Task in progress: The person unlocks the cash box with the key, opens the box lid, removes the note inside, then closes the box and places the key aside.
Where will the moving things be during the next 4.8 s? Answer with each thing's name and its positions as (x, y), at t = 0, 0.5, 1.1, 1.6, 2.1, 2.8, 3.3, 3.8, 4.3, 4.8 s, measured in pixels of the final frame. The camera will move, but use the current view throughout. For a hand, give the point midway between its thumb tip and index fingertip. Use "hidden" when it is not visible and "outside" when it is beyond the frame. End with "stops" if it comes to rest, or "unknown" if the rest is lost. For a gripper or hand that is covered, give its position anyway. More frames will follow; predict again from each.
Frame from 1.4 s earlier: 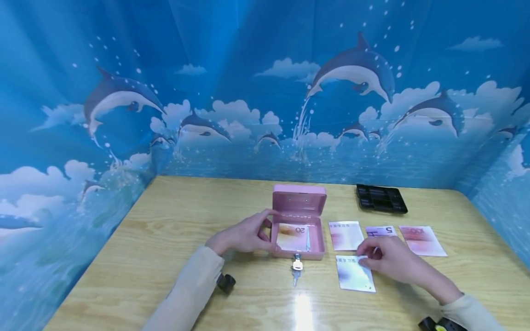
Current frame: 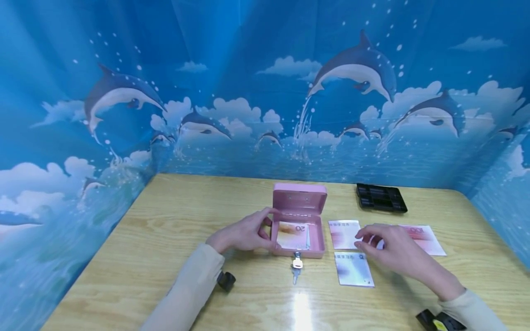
right hand: (355, 244) (342, 234) (324, 227) (308, 229) (300, 231) (296, 231) (297, 231) (296, 232) (298, 230) (300, 230)

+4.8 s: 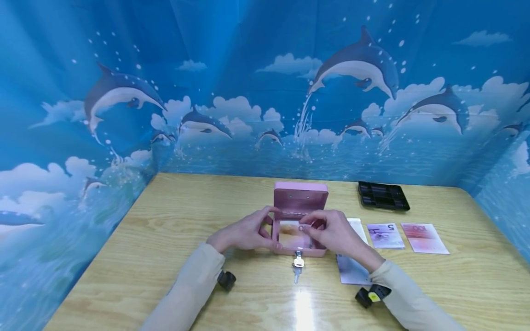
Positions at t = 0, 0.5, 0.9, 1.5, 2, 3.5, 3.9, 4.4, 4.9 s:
folded orange-brown 20 banknote: (294, 234) (297, 232) (301, 229) (307, 226) (317, 227) (354, 237) (367, 241) (382, 249) (391, 258)
right hand: (301, 229) (304, 224) (309, 219) (315, 217) (325, 218) (363, 224) (376, 227) (389, 235) (398, 242)

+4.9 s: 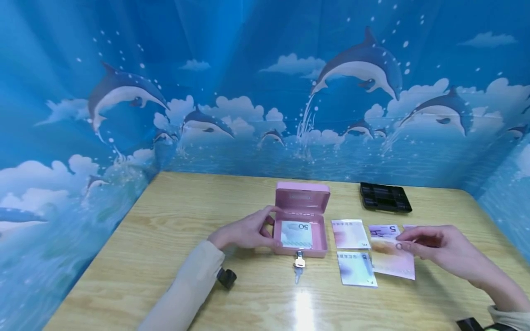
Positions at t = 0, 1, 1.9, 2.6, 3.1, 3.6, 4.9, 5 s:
folded orange-brown 20 banknote: (393, 259) (408, 272) (405, 273) (402, 273) (402, 272) (402, 267) stops
right hand: (400, 244) (411, 256) (404, 259) (400, 261) (402, 260) (405, 250) (350, 227) (344, 228)

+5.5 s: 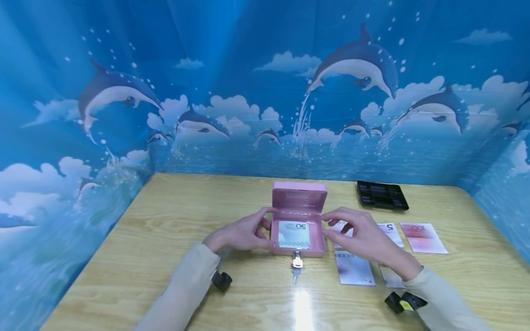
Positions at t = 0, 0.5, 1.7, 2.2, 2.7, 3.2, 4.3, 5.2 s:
folded green 50 banknote: (294, 234) (294, 234) (293, 234) (292, 235) (293, 235) (294, 235) (299, 232) (310, 229)
right hand: (321, 227) (307, 229) (294, 231) (294, 231) (295, 230) (298, 232) (303, 223) (317, 216)

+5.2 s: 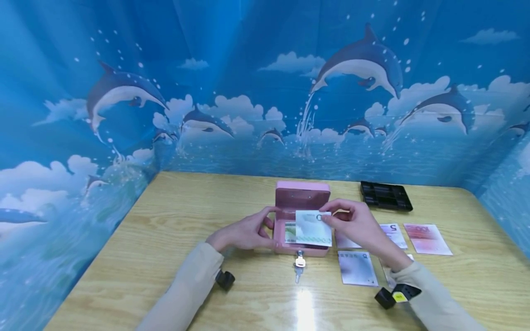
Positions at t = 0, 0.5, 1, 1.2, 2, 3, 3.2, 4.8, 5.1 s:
folded green 50 banknote: (313, 228) (328, 227) (344, 228) (350, 229) (375, 230) (403, 231) (411, 232) hidden (473, 239)
right hand: (320, 215) (335, 214) (353, 214) (359, 213) (386, 215) (412, 218) (421, 218) unknown

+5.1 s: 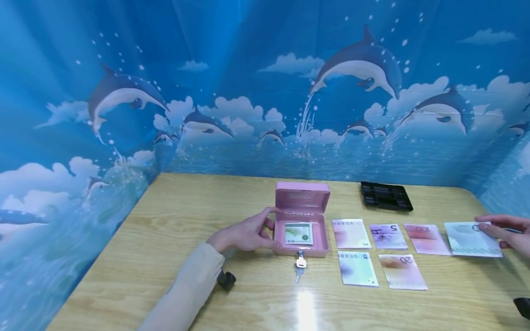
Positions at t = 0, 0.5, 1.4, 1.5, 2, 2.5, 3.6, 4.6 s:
right hand: (478, 220) (477, 221) (478, 220) (477, 219) (461, 217) (431, 218) (379, 226) (346, 235)

